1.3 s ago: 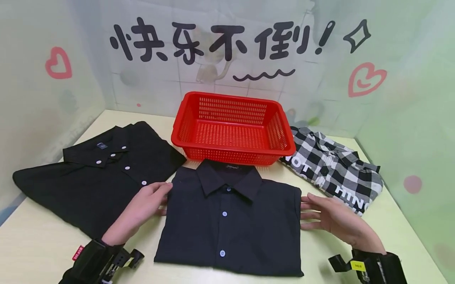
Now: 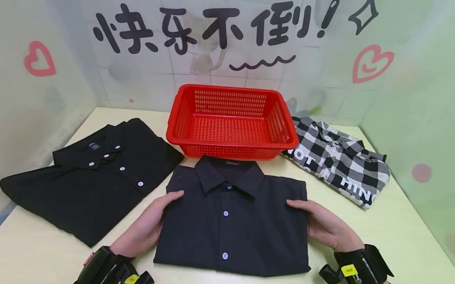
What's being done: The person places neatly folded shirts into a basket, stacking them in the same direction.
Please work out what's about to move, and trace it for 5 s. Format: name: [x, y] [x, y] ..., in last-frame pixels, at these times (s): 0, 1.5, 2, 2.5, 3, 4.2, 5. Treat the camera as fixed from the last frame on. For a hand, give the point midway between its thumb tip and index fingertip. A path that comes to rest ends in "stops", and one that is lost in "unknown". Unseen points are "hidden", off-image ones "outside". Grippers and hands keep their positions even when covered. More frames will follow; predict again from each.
dark navy shirt with blue buttons: [232, 219] [233, 222] [233, 218] [232, 212] [232, 193] [231, 121] [232, 119]
left hand: [187, 191] [192, 196] [186, 196] [184, 191] [180, 173] [186, 103] [193, 98]
right hand: [279, 197] [274, 208] [278, 207] [278, 197] [282, 175] [277, 109] [272, 100]

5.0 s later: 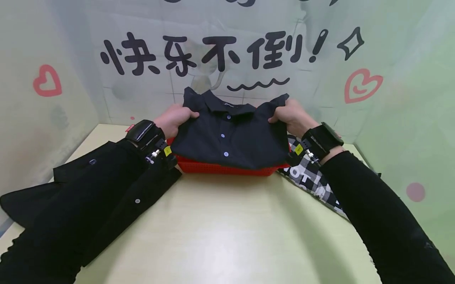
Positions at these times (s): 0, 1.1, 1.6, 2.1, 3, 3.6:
dark navy shirt with blue buttons: [229, 136] [226, 140] [227, 145] stops
left hand: [192, 115] [192, 124] [194, 117] [194, 120] [265, 164] [266, 183]
right hand: [268, 117] [263, 128] [259, 126] [265, 131] [298, 154] [287, 161]

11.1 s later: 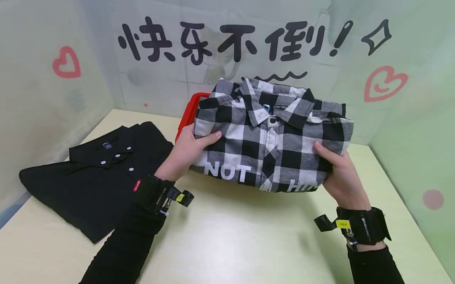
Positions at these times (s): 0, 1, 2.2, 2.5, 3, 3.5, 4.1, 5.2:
black and white plaid shirt: [271, 137] [250, 126] [250, 116] [249, 115] [248, 129] stops
left hand: [217, 130] [201, 121] [210, 99] [210, 100] [208, 114] [207, 121] [204, 99] [184, 98]
right hand: [307, 139] [283, 124] [279, 110] [279, 110] [278, 121] [276, 127] [280, 116] [270, 115]

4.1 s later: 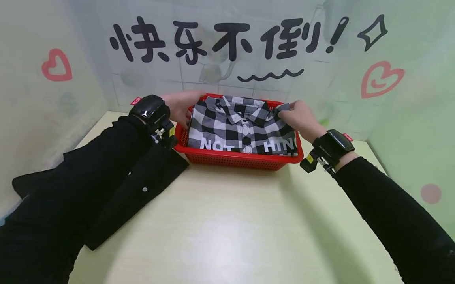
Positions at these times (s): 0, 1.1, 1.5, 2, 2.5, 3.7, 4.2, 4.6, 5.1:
black shirt with white buttons: [124, 197] [124, 197] [124, 197] [124, 197] [124, 197] [106, 193] [115, 191] [115, 196] [116, 198]
left hand: [200, 100] [179, 100] [133, 112] [78, 140] [45, 155] [48, 178] [56, 180] [76, 184] [83, 188]
right hand: [277, 115] [268, 115] [277, 115] [265, 125] [184, 169] [166, 186] [178, 166] [163, 182] [164, 175]

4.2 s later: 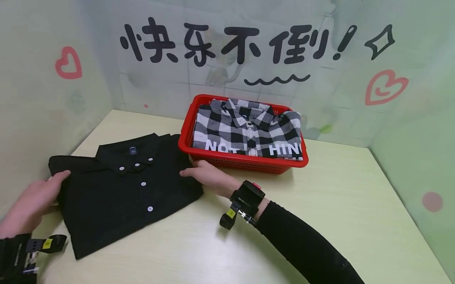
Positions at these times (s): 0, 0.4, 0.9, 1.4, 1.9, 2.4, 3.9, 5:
black shirt with white buttons: [127, 189] [127, 195] [128, 197] [130, 197] [122, 193] [124, 180] [143, 170] [169, 159]
left hand: [62, 175] [82, 180] [89, 184] [103, 183] [109, 183] [110, 174] [110, 162] [130, 146]
right hand: [183, 166] [169, 181] [169, 174] [159, 181] [148, 179] [141, 173] [169, 156] [192, 144]

